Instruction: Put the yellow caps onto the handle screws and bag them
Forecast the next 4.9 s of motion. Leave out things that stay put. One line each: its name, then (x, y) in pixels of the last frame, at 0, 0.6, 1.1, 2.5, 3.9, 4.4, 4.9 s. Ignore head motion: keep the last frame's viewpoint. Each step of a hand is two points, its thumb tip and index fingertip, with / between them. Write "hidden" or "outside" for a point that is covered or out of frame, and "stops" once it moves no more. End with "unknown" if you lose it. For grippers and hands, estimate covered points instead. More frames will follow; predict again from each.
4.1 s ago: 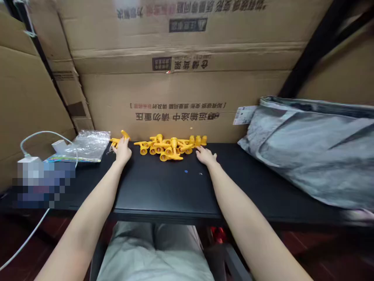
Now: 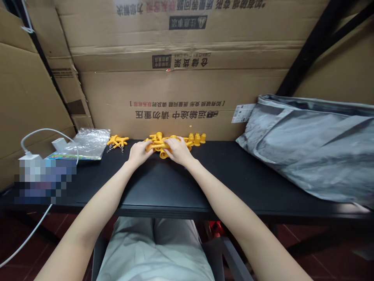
yellow T-handle corkscrew: (148, 144) (147, 144) (139, 142) (128, 135) (124, 141) stops
yellow bell-shaped cap: (160, 145) (170, 142) (201, 139) (203, 145) (203, 142) stops
yellow T-handle corkscrew: hidden hidden hidden (152, 141) (152, 140) (148, 139) (143, 135)
yellow bell-shaped cap: hidden hidden hidden (147, 143) (146, 143) (141, 134) (160, 142)
left hand: (151, 149)/(152, 143) (148, 148)/(149, 143) (141, 145)/(143, 143) (134, 143)/(134, 138) (149, 146)/(147, 138) (145, 136)/(142, 133) (158, 144)/(159, 139)
right hand: (165, 149)/(162, 143) (170, 146)/(169, 143) (196, 139)/(198, 137) (201, 149)/(202, 145) (200, 149)/(199, 147) (193, 140)/(190, 139) (161, 148)/(161, 140)

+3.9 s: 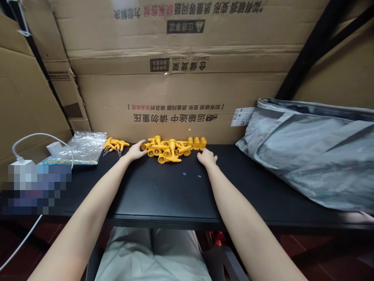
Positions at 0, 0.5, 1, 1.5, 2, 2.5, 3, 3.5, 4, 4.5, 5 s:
yellow T-handle corkscrew: (150, 144) (145, 143) (140, 139) (141, 144) (144, 147) (147, 148) (148, 150) (148, 150) (147, 149) (135, 144) (132, 142)
yellow bell-shaped cap: (144, 147) (138, 138) (157, 147) (155, 147) (159, 146) (159, 149) (159, 150) (160, 150) (169, 145) (186, 139) (206, 148)
left hand: (146, 150)/(145, 142) (142, 140)/(139, 137) (156, 148)/(157, 143) (148, 148)/(151, 146) (147, 151)/(150, 143) (151, 152)/(153, 146) (151, 155)/(152, 148) (151, 155)/(152, 148) (149, 153)/(149, 147) (138, 147)/(140, 144) (140, 149)/(134, 136)
right hand: (199, 153)/(198, 151) (191, 144)/(189, 143) (159, 153)/(158, 144) (160, 155)/(159, 146) (166, 151)/(159, 146) (163, 151)/(162, 149) (164, 152)/(162, 149) (164, 154)/(161, 150) (170, 148)/(168, 144) (183, 140)/(185, 137) (204, 148)/(207, 148)

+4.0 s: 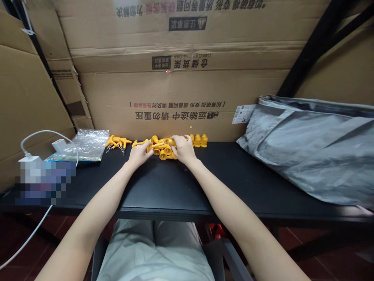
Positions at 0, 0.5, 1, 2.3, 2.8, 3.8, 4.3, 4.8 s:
yellow T-handle corkscrew: (149, 146) (137, 141) (135, 139) (125, 134) (126, 141) stops
yellow bell-shaped cap: (171, 142) (188, 136) (207, 145) (197, 143) (196, 143) hidden hidden hidden
yellow T-handle corkscrew: (136, 144) (136, 144) (136, 144) (136, 144) (136, 144) (138, 145) (139, 146) (148, 143)
yellow bell-shaped cap: hidden hidden hidden (147, 143) (147, 143) (148, 142) (146, 141) (161, 144)
left hand: (151, 149)/(151, 144) (140, 144)/(142, 141) (143, 146)/(137, 134) (129, 142)/(131, 137) (129, 153)/(132, 143) (139, 150)/(143, 144) (138, 148)/(140, 147) (154, 147)/(159, 146)
right hand: (172, 144)/(170, 141) (184, 137)/(186, 134) (205, 145)/(208, 145) (196, 150)/(193, 150) (195, 150)/(191, 151) (199, 147)/(195, 148) (198, 142)/(193, 141) (165, 147)/(163, 141)

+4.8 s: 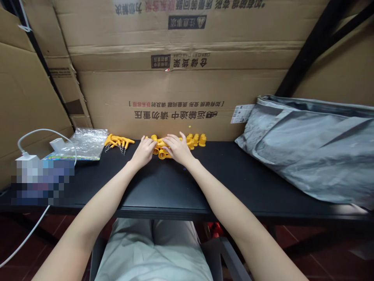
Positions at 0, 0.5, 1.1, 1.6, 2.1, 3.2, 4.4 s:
yellow T-handle corkscrew: (147, 142) (147, 142) (141, 142) (129, 140) (126, 136) (131, 141) (130, 142)
yellow bell-shaped cap: (160, 143) (160, 143) (188, 135) (201, 144) (200, 144) stops
yellow T-handle corkscrew: hidden hidden hidden (147, 142) (147, 142) (147, 142) (146, 131)
yellow bell-shaped cap: hidden hidden hidden (149, 149) (149, 149) (149, 149) (157, 141)
left hand: (153, 146)/(157, 145) (150, 147)/(151, 138) (144, 144)/(143, 140) (131, 143)/(133, 139) (132, 140)/(131, 133) (133, 147)/(132, 139) (150, 137)/(154, 136)
right hand: (164, 146)/(161, 140) (165, 145)/(162, 140) (186, 135)/(187, 132) (202, 148)/(201, 145) (201, 149)/(198, 149) (201, 149)/(198, 149) (162, 145)/(163, 137)

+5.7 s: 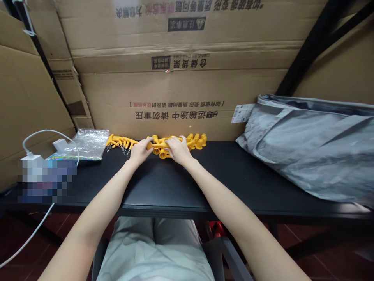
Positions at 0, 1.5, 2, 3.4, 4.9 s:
yellow T-handle corkscrew: (149, 144) (151, 145) (151, 145) (143, 137) hidden
yellow bell-shaped cap: (161, 145) (162, 144) (162, 145) (208, 144) (204, 144)
left hand: (152, 147)/(153, 140) (154, 149)/(155, 141) (152, 149)/(155, 141) (143, 143)/(143, 142) unknown
right hand: (166, 147)/(164, 145) (166, 147)/(164, 143) (165, 146)/(163, 144) (205, 143)/(207, 143) (205, 150)/(202, 149)

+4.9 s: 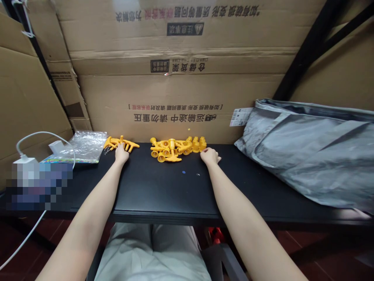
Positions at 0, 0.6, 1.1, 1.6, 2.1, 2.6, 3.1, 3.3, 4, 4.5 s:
yellow T-handle corkscrew: hidden (119, 138) (122, 142) (125, 144) hidden hidden hidden hidden hidden hidden
yellow T-handle corkscrew: (155, 148) (155, 148) (155, 148) (156, 147) (146, 139) (145, 142) (145, 145) (146, 146) stops
yellow bell-shaped cap: (154, 141) (154, 141) (154, 141) (154, 142) (154, 133) (160, 145) (160, 145) (161, 145) stops
right hand: (203, 154)/(201, 152) (203, 153)/(201, 152) (206, 149)/(204, 148) (199, 144)/(197, 142) (190, 140)/(187, 136) (162, 149)/(157, 142) (164, 150)/(160, 146) (166, 149)/(161, 146) (162, 152)/(161, 149) (164, 152)/(161, 148)

